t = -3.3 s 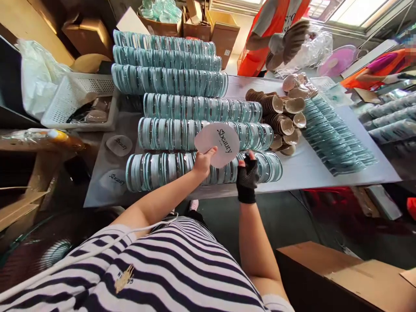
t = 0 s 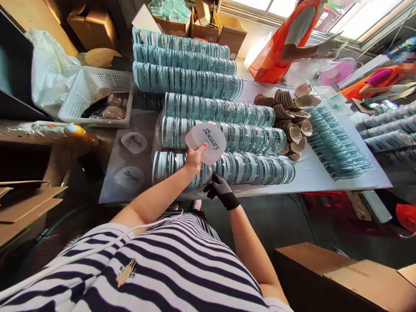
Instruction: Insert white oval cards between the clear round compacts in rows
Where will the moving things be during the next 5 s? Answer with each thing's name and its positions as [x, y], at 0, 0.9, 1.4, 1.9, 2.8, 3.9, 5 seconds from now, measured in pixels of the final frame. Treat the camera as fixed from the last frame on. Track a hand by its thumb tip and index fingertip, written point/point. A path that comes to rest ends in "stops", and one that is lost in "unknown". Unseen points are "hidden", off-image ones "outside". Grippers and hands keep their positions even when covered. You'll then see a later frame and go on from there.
stack of white oval cards: [206, 142] [203, 145] [189, 144] [188, 142] [189, 143] [172, 139] [169, 141]
white oval card: hidden [214, 145] [208, 198] [202, 177] hidden hidden hidden
left hand: [207, 143]/[203, 140] [208, 148]/[205, 145] [188, 144]/[184, 139] [186, 142]/[183, 138] [188, 143]/[185, 140] [170, 137]/[166, 132] [175, 143]/[173, 141]
right hand: [210, 179]/[207, 179] [221, 154]/[225, 143] [217, 202]/[218, 198] [205, 189]/[206, 183] [201, 171]/[199, 170] [186, 182]/[189, 182] [182, 152]/[185, 140]

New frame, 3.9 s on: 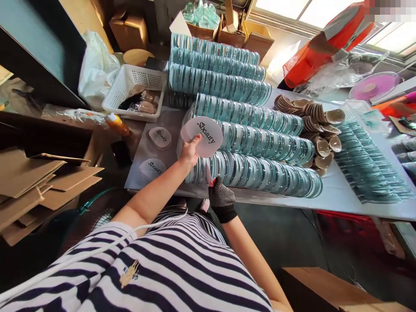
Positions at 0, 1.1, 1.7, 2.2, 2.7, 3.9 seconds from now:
stack of white oval cards: [202, 136] [200, 137] [188, 132] [174, 137] [177, 140] [155, 167]
white oval card: hidden [213, 140] [193, 169] [192, 162] hidden hidden
left hand: [201, 134]/[198, 129] [206, 139]/[204, 138] [185, 130]/[183, 129] [169, 138]/[175, 135] [171, 140]/[178, 138] [159, 160]/[142, 156]
right hand: [210, 179]/[211, 180] [214, 149]/[216, 138] [193, 181]/[196, 175] [194, 170]/[194, 170] [188, 170]/[189, 171] unknown

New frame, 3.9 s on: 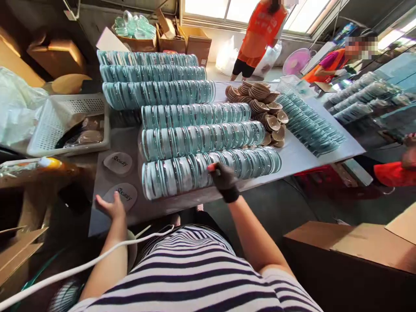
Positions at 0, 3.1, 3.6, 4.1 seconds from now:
row of clear round compacts: [212, 169] [216, 165] [217, 162] [214, 159]
left hand: [120, 189]/[100, 191] [150, 185]/[147, 186] [145, 183]/[136, 177] [143, 176]/[137, 168]

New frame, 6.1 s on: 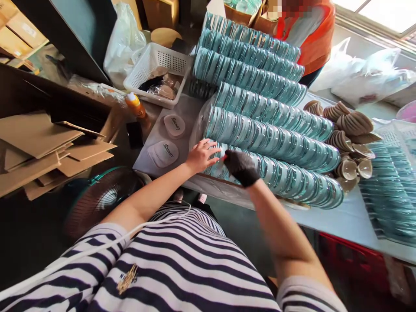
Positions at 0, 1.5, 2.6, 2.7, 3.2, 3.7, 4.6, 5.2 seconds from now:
left hand: [217, 158]/[220, 150] [226, 167]/[232, 154] [238, 176]/[248, 160] [239, 176]/[247, 160] [253, 182]/[262, 165] [251, 182]/[261, 165] [265, 187]/[275, 170] [282, 195]/[293, 177]
right hand: [222, 157]/[223, 159] [237, 154]/[236, 153] [246, 178]/[245, 178] [239, 187]/[238, 187] [267, 160]/[265, 159] [252, 190]/[250, 189] [273, 187]/[269, 187] [300, 174]/[297, 173]

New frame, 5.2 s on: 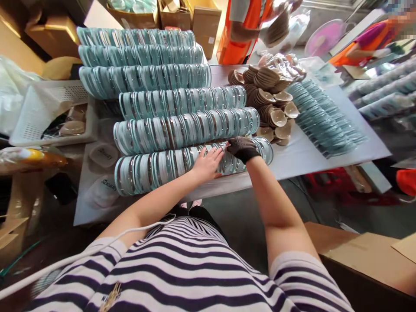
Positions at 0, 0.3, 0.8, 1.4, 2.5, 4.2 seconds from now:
left hand: [221, 174]/[223, 153] [220, 174]/[223, 153] [220, 173]/[222, 153] [233, 170]/[232, 150] [242, 170]/[245, 152] unknown
right hand: [228, 147]/[229, 146] [222, 143]/[222, 140] [226, 173]/[225, 173] [236, 143]/[235, 143] [243, 142]/[241, 139] [246, 139]/[248, 135]

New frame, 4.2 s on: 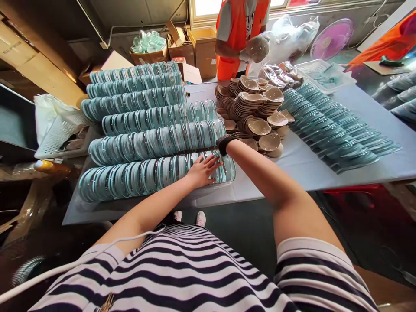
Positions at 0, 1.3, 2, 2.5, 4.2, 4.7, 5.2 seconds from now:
stack of white oval cards: [83, 196] [83, 196] [85, 201] [72, 214] [11, 213] [53, 203] [151, 187]

